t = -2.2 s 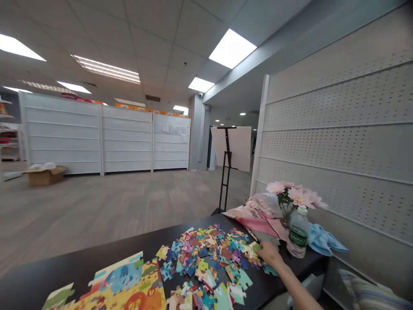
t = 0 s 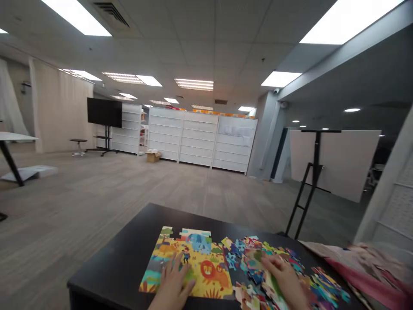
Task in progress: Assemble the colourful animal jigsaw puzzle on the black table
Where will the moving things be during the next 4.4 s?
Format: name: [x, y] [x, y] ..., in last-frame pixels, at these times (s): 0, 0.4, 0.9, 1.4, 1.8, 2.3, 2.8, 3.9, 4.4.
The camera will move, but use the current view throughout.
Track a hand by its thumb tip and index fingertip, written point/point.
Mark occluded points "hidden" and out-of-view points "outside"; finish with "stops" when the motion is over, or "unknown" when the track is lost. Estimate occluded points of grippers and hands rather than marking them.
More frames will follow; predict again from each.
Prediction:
green and orange puzzle piece: hidden [179, 223] [177, 225] [179, 228] [177, 229] [176, 230] [174, 231] hidden hidden
green tree puzzle piece: hidden [195, 259] [199, 253] [198, 254] [198, 254] [199, 255] [199, 254] [223, 231] [211, 242]
left hand: [194, 280]/[193, 268] [183, 223]/[184, 223] [179, 226]/[183, 218] [181, 226]/[187, 222] [181, 221]/[184, 224] [180, 231]/[179, 230] [174, 237]/[178, 233] [170, 260]/[180, 239] [164, 259]/[178, 238]

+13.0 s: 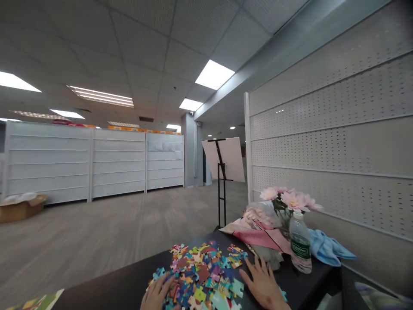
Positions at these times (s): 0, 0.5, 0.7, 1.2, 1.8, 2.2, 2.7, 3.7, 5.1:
pile of loose puzzle pieces: [201, 276] [210, 268] [211, 270] [206, 277] [197, 292] [197, 288] [191, 294] [193, 295] [197, 305]
left hand: [178, 306]/[175, 276] [185, 249]/[181, 242] [195, 254]/[193, 250] [204, 257]/[206, 252] outside/[168, 302] outside/[171, 308] outside outside [201, 277]/[200, 269]
right hand: [240, 269]/[246, 258] [248, 255]/[240, 245] [235, 247]/[232, 242] [215, 263]/[215, 258] [226, 246]/[221, 249] [216, 256]/[214, 256] [205, 264]/[213, 260] [219, 261]/[215, 262] [217, 309]/[218, 285]

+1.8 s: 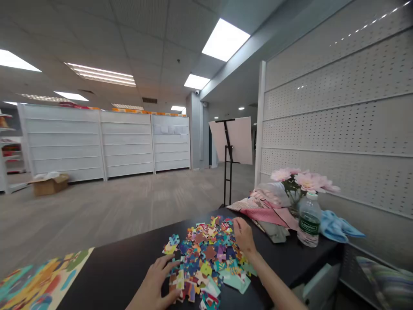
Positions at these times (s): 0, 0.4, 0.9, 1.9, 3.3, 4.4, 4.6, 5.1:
pile of loose puzzle pieces: [208, 257] [208, 254] [202, 258] [204, 259] [207, 266] [210, 248] stops
left hand: [180, 291]/[182, 264] [181, 309]/[186, 268] [174, 305]/[179, 270] [187, 301]/[188, 276] [212, 246]/[211, 240] outside outside outside
right hand: [234, 221]/[230, 223] [224, 229]/[223, 229] [215, 236]/[222, 232] [229, 234]/[225, 234] [227, 271]/[227, 253] outside outside outside

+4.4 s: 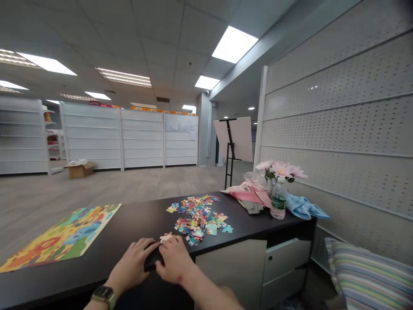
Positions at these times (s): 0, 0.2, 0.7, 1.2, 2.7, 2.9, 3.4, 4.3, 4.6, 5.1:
pale pink puzzle piece: [166, 238] [170, 249] hidden hidden hidden hidden hidden hidden hidden hidden
teal and white puzzle piece: hidden hidden [190, 241] [198, 241] [152, 225] [149, 219] [149, 219] [150, 214] stops
navy and orange puzzle piece: hidden hidden hidden hidden [161, 210] [151, 210] [150, 210] [140, 218] [139, 223] [139, 223]
left hand: [148, 267]/[161, 245] [146, 268]/[160, 245] [147, 270]/[160, 245] [148, 270]/[159, 245] [149, 238]/[156, 222] [150, 214]/[153, 210] [146, 216]/[153, 206] [139, 222]/[144, 216] [143, 220]/[137, 220] [143, 220]/[141, 217]
right hand: [159, 263]/[160, 253] [170, 260]/[163, 260] [198, 243]/[191, 239] [199, 241]/[202, 241] [169, 208]/[167, 212] [159, 211]/[153, 213] [157, 229]/[154, 221] [153, 225]/[156, 218] [173, 207]/[170, 209] [186, 207]/[182, 205]

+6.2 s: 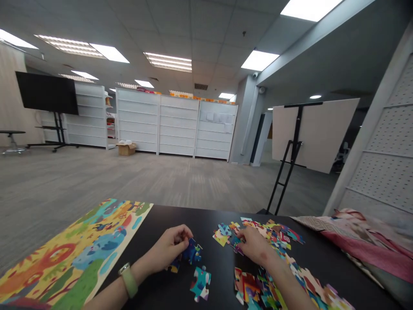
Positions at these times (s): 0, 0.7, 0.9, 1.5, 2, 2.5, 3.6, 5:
teal and white puzzle piece: [201, 283] [201, 283] [201, 283] [201, 283] [201, 283] [201, 283] [201, 280] [194, 256]
dark blue puzzle piece: [192, 251] [178, 241] [178, 242] [177, 244] [176, 227] hidden hidden [165, 233]
teal and purple puzzle piece: [237, 245] [234, 245] [234, 245] [234, 246] [233, 248] [215, 248] [185, 234] hidden
left hand: [193, 241]/[191, 242] [183, 228]/[182, 227] [183, 229]/[182, 229] [183, 234]/[182, 232] [178, 218]/[175, 216] unknown
right hand: [241, 245]/[237, 246] [236, 253]/[233, 243] [236, 253]/[232, 243] [236, 253]/[232, 243] [239, 256]/[232, 242] [222, 248]/[217, 239] [206, 304]/[202, 272] [222, 237]/[224, 236]

